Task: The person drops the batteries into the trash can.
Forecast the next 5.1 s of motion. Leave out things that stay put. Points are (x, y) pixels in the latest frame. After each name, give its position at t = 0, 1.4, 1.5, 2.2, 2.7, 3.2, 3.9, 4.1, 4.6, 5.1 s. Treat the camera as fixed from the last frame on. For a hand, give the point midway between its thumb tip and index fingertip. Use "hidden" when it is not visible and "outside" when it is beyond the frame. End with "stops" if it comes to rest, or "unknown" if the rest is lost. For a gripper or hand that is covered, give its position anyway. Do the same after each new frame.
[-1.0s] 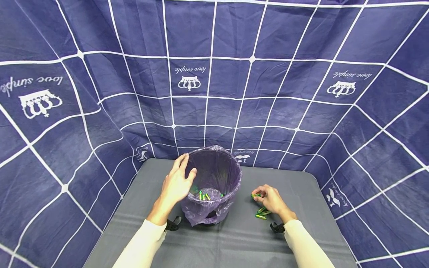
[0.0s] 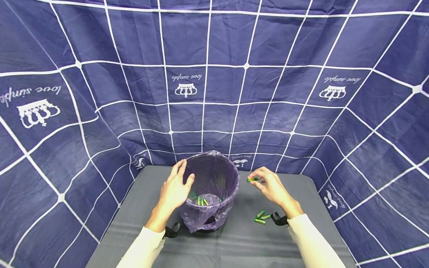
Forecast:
green battery: (253, 179) (228, 163) (224, 162) (207, 159) (210, 197) hidden hidden hidden hidden hidden
right hand: (248, 184) (222, 167) (218, 165) (203, 162) (205, 162) (217, 164) (231, 167) (235, 168) (245, 173) (255, 182)

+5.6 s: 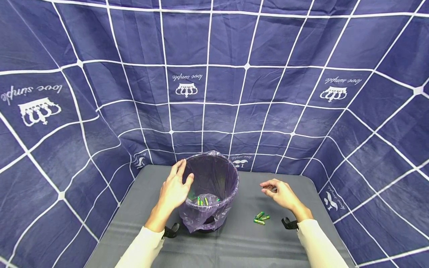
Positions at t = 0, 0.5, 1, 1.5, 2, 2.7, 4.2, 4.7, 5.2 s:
green battery: (265, 217) (265, 217) (265, 217) (265, 217) (264, 217) (264, 218) (266, 214) (267, 212) (268, 208)
right hand: (260, 191) (264, 202) (265, 216) (266, 220) (266, 222) (266, 222) (269, 218) (270, 216) (269, 213)

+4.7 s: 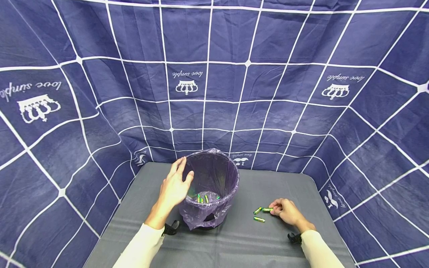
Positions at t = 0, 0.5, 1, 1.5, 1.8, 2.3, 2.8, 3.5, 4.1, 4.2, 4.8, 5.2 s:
green battery: (267, 210) (268, 206) (267, 201) (266, 196) (263, 191) (259, 183) (255, 171) (236, 157) (213, 153) (209, 153) (201, 155) (201, 157)
right hand: (270, 214) (270, 212) (269, 206) (268, 200) (265, 196) (261, 187) (259, 176) (238, 161) (215, 155) (212, 155) (204, 156) (202, 157)

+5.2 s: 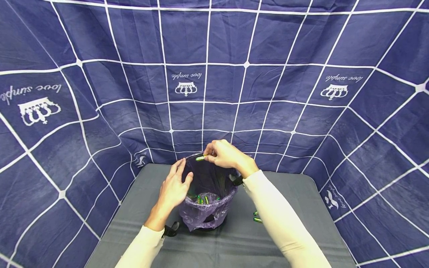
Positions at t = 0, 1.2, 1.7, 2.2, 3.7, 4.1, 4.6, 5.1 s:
right hand: (202, 158) (234, 156) (249, 163) (260, 173) (258, 210) (257, 213) stops

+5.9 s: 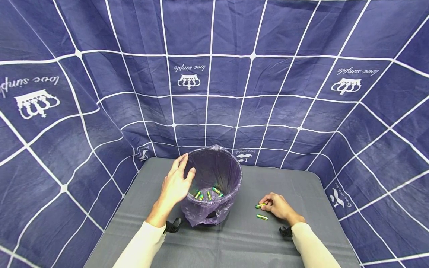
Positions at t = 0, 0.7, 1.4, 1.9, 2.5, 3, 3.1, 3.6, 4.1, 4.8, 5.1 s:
green battery: (260, 205) (263, 194) (263, 184) (259, 177) (251, 166) (232, 157) (228, 155) (214, 150) (210, 149) (208, 150) (205, 188)
right hand: (260, 210) (262, 198) (262, 189) (258, 182) (250, 171) (232, 160) (228, 159) (213, 153) (208, 152) (206, 152) (209, 154)

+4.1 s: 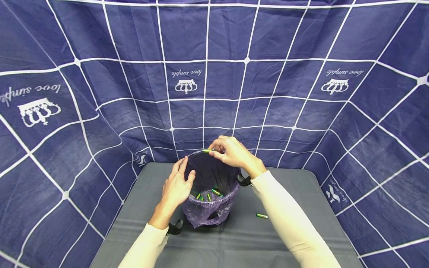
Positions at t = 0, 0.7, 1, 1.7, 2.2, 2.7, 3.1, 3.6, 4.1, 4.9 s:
green battery: (208, 150) (206, 152) (205, 189) hidden hidden hidden hidden hidden hidden hidden
right hand: (207, 153) (205, 154) (208, 155) (223, 156) (236, 161) (245, 170) (248, 181) (251, 194) (254, 207) (257, 220)

